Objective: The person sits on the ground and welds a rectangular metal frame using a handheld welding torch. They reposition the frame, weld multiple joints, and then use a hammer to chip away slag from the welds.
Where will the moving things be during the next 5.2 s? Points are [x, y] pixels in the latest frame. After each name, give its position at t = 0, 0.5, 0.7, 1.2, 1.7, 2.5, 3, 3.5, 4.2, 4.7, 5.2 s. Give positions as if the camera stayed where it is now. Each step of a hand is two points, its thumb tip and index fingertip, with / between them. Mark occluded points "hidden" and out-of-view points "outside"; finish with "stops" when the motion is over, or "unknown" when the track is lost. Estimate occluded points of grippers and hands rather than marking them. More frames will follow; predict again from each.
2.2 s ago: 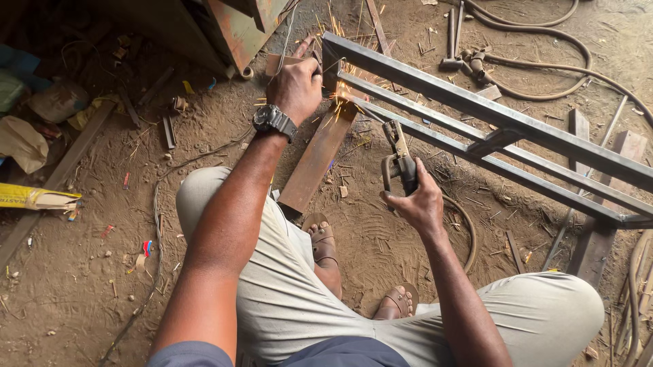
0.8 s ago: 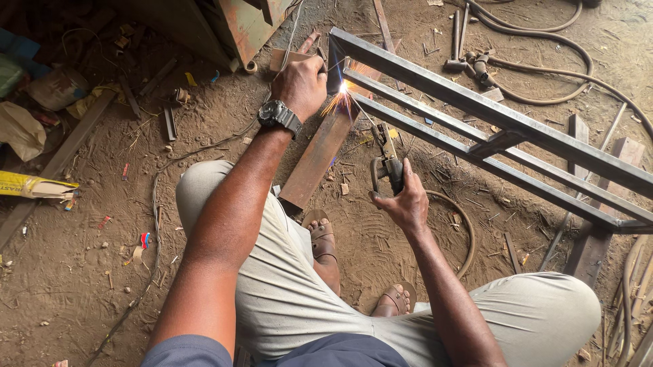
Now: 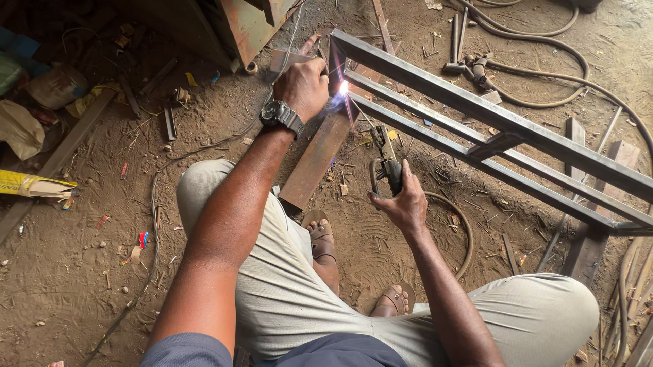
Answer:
welding electrode holder with rod: [388, 163] [398, 167] [405, 170] [409, 173] [410, 172] [409, 173] [515, 191] outside outside outside outside
dark welding glasses: [324, 70] hidden hidden hidden hidden hidden [327, 51] [453, 63] [357, 66] hidden hidden
left hand: [327, 77]/[323, 75] [328, 77]/[323, 77] [326, 79]/[323, 81] [328, 81]/[324, 81] [328, 79]/[325, 81] [319, 81]/[317, 78] [332, 50]/[328, 52] [469, 72]/[470, 62] [391, 69]/[398, 76] [395, 75]/[394, 76] unknown
right hand: [371, 197]/[409, 161] [376, 192]/[411, 164] [388, 188]/[410, 169] [393, 188]/[408, 171] [393, 188]/[408, 170] [393, 188]/[408, 169] [485, 208]/[528, 176] outside outside outside [632, 248]/[636, 252]

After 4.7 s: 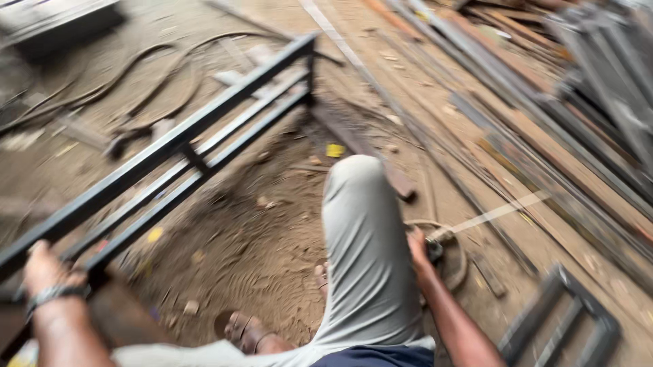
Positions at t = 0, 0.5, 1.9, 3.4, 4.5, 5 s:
rectangular steel tube frame: [192, 157] [195, 158] [479, 193] hidden hidden hidden
rectangular steel tube frame: [561, 328] [561, 328] [561, 328] outside outside outside
welding electrode holder with rod: [433, 245] [430, 258] stops
right hand: [395, 226]/[403, 224] [294, 108]/[306, 101] outside outside outside outside

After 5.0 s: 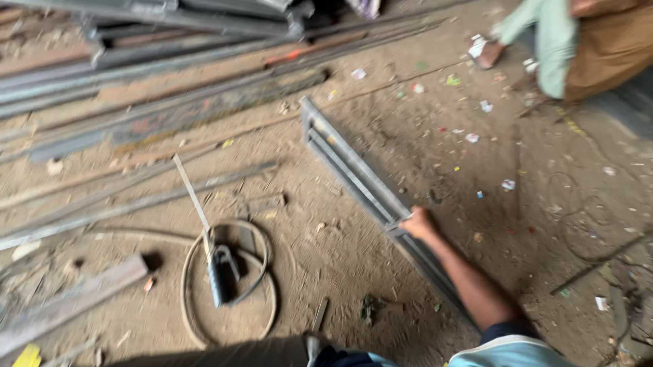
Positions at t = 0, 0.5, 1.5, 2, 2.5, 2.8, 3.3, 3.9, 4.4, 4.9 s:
rectangular steel tube frame: [393, 219] [378, 219] outside outside outside outside outside stops
right hand: [396, 224]/[409, 216] [383, 220]/[388, 210] outside outside outside outside [174, 271]/[173, 254] [211, 308]/[217, 297] [234, 294]/[239, 286] [129, 207]/[132, 199]

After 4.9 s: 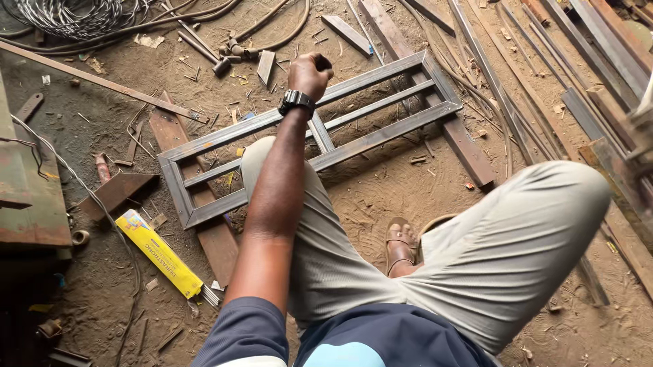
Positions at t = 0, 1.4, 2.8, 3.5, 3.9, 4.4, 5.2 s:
welding electrode holder with rod: hidden [480, 75] [468, 83] stops
dark welding glasses: [322, 63] [281, 138] [288, 135] stops
left hand: [330, 71]/[330, 60] [287, 140]/[285, 137] [296, 140]/[291, 137] stops
right hand: [607, 186]/[606, 186] [459, 101]/[503, 65] [451, 106]/[489, 69] [453, 103]/[496, 66] stops

